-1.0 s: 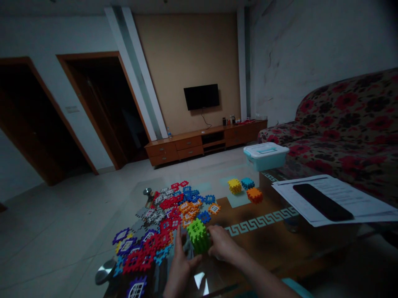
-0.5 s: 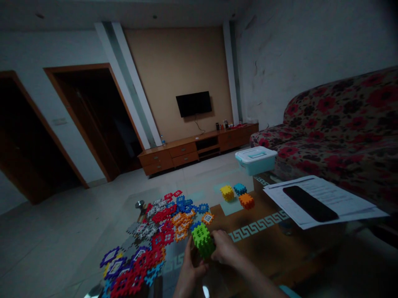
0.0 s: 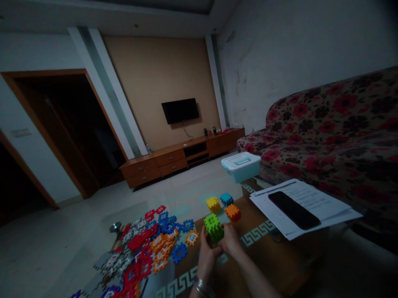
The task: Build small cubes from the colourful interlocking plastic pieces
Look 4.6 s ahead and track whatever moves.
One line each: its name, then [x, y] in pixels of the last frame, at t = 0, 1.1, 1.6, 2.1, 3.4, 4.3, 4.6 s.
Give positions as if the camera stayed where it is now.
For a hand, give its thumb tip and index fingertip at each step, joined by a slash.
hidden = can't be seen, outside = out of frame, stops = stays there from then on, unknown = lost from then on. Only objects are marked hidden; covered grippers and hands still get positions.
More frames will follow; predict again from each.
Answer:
stack of green plastic pieces: [214, 228] [218, 217] [221, 216] [224, 221] stops
stack of orange window pieces: hidden hidden hidden hidden [159, 279] outside [166, 296]
left hand: [221, 251]/[206, 224] [227, 231]/[213, 213] [231, 229]/[213, 214] [223, 252]/[211, 229] outside/[147, 282] [138, 296]/[142, 278] outside/[151, 288]

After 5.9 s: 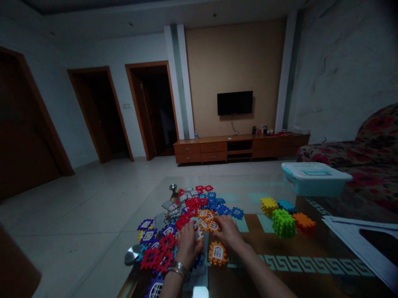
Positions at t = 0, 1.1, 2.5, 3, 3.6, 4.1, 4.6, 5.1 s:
orange window piece: hidden hidden [202, 215] [202, 215] [202, 215] [200, 225] [216, 242] hidden
left hand: [198, 240]/[197, 223] [220, 264]/[224, 232] [204, 248]/[207, 239] [200, 240]/[199, 229] [224, 280]/[221, 236] [223, 274]/[222, 239] [186, 241]/[188, 236] [188, 237]/[189, 233]
right hand: [217, 234]/[214, 221] [232, 234]/[228, 230] [230, 242]/[224, 230] [217, 261]/[213, 245] [212, 223]/[207, 215] [206, 229]/[200, 217] [224, 252]/[211, 228] [225, 273]/[211, 237]

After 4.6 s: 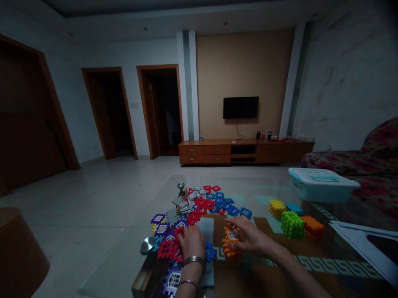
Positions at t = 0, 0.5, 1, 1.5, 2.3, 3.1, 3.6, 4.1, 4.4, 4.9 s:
orange window piece: hidden hidden [200, 219] [208, 225] [231, 231] hidden hidden hidden hidden hidden
left hand: [199, 234]/[200, 230] [201, 230]/[201, 227] [197, 233]/[202, 229] [202, 227]/[205, 221] [227, 228]/[223, 226] unknown
right hand: [237, 245]/[224, 223] [238, 265]/[223, 232] [239, 258]/[225, 229] [235, 257]/[224, 225] [247, 264]/[232, 222] [242, 260]/[237, 242] [244, 258]/[241, 242] [245, 260]/[242, 243] [241, 255]/[239, 238] [245, 253]/[242, 241]

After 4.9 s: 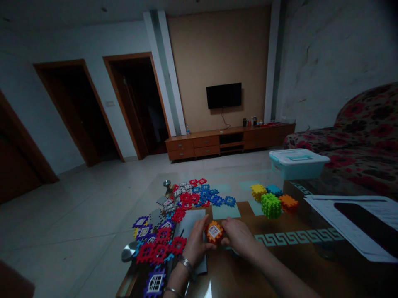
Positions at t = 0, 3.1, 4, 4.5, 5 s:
stack of orange window pieces: [215, 232] [241, 196] stops
left hand: [213, 250]/[211, 216] [228, 250]/[224, 225] [175, 230]/[165, 223] [168, 231]/[165, 217] [187, 239]/[183, 224]
right hand: [225, 244]/[223, 232] [232, 232]/[222, 234] [206, 273]/[195, 266] [199, 247]/[190, 236] [204, 222]/[197, 216]

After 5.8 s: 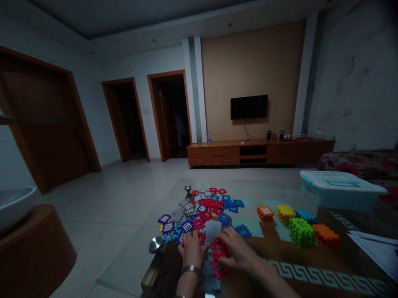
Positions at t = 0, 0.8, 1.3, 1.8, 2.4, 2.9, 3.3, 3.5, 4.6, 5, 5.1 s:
stack of red plastic pieces: [220, 258] [226, 264] [231, 263] [230, 258] [225, 255] [223, 254] [223, 254] [223, 254] [220, 254] [230, 252] [229, 252]
left hand: [202, 246]/[199, 236] [222, 285]/[223, 249] [227, 279]/[228, 253] [229, 269]/[227, 237] [223, 283]/[212, 238] [215, 243]/[214, 236] [204, 236]/[208, 229] [207, 227]/[209, 217] [202, 222]/[205, 210] [221, 265]/[228, 242] [222, 262]/[226, 241]
right hand: [222, 264]/[215, 245] [239, 263]/[229, 249] [228, 233]/[222, 229] [202, 224]/[198, 223] [224, 246]/[219, 244] [218, 209]/[214, 203] [221, 207]/[215, 204] [228, 215]/[226, 219] [222, 265]/[212, 240] [221, 218]/[215, 217] [217, 218]/[212, 218]

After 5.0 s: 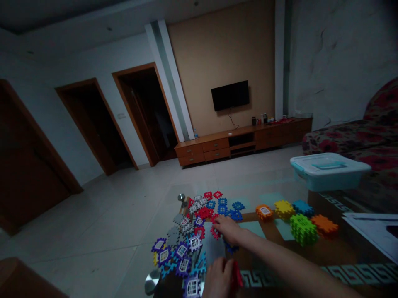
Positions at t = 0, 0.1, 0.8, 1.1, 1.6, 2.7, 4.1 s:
stack of red plastic pieces: [237, 276] [236, 276] [229, 277] [229, 277] [229, 277] [235, 270] [238, 265]
red plastic piece: [216, 231] [214, 231] [225, 233] [232, 223] [237, 225] [247, 241] hidden
left hand: [229, 297]/[233, 262] [229, 292]/[230, 261] [207, 248]/[210, 238] [204, 242]/[201, 233] [204, 242]/[208, 237] [234, 290]/[238, 256] [236, 262]/[235, 254]
right hand: [221, 233]/[214, 232] [217, 234]/[211, 234] [229, 244]/[215, 226] [233, 233]/[226, 221] [235, 234]/[231, 226] [246, 251]/[239, 228] [239, 290]/[228, 249]

